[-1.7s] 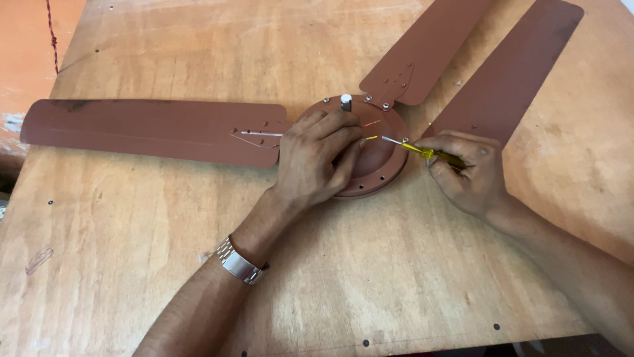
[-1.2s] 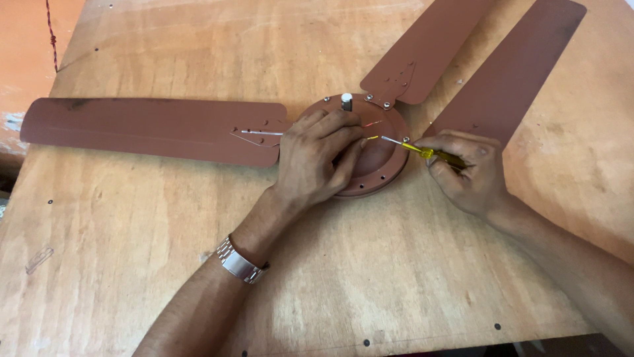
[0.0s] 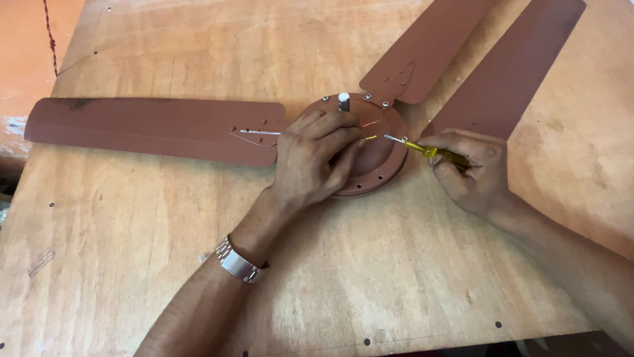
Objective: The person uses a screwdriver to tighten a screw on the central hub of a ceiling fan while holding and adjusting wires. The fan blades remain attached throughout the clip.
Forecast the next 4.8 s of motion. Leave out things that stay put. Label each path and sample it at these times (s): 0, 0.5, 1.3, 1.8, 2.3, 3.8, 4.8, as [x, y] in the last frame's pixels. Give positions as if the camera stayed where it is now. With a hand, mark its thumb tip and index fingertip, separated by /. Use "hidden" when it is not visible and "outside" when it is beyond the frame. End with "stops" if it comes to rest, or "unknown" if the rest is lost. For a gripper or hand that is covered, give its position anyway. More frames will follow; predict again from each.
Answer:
yellow-handled screwdriver: [428, 152] [421, 151] [425, 149] [420, 145] [421, 151] [441, 129] [418, 140]
left hand: [356, 141]/[360, 134] [358, 140]/[360, 134] [354, 139]/[355, 130] [361, 142]/[356, 133] [362, 141]/[358, 132] [362, 146]/[358, 136] [362, 154]/[364, 139]
right hand: [441, 156]/[421, 142] [431, 158]/[413, 143] [435, 154]/[418, 142] [421, 156]/[417, 133] [422, 157]/[414, 138] [440, 140]/[437, 105] [380, 138]/[371, 120]

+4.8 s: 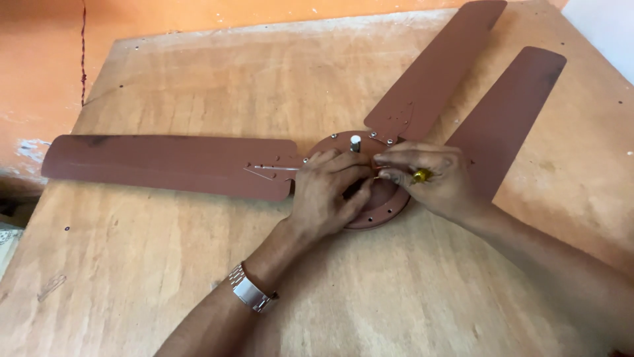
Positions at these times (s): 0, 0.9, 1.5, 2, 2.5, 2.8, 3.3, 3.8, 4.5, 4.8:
yellow-handled screwdriver: [421, 176] [425, 186] [424, 178] [428, 185] [425, 188] [416, 198] [422, 194] stops
right hand: [385, 172]/[376, 156] [388, 178]/[388, 152] [396, 160]/[387, 160] [386, 179]/[388, 167] [386, 180]/[387, 173] [386, 180]/[393, 180] [385, 181]/[392, 171] [387, 179]/[388, 174] [383, 185]/[380, 175] [384, 183]/[385, 179]

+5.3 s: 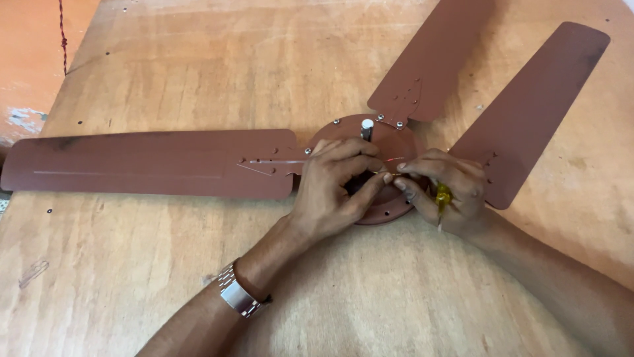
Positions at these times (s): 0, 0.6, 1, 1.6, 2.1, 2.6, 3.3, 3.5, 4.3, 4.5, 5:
right hand: [399, 181]/[403, 167] [398, 173]/[403, 168] [405, 170]/[407, 166] [399, 175]/[407, 159] [398, 176]/[403, 169] [405, 175]/[404, 157] [400, 172]/[404, 166] [404, 169]/[403, 166] [399, 176]/[407, 170] stops

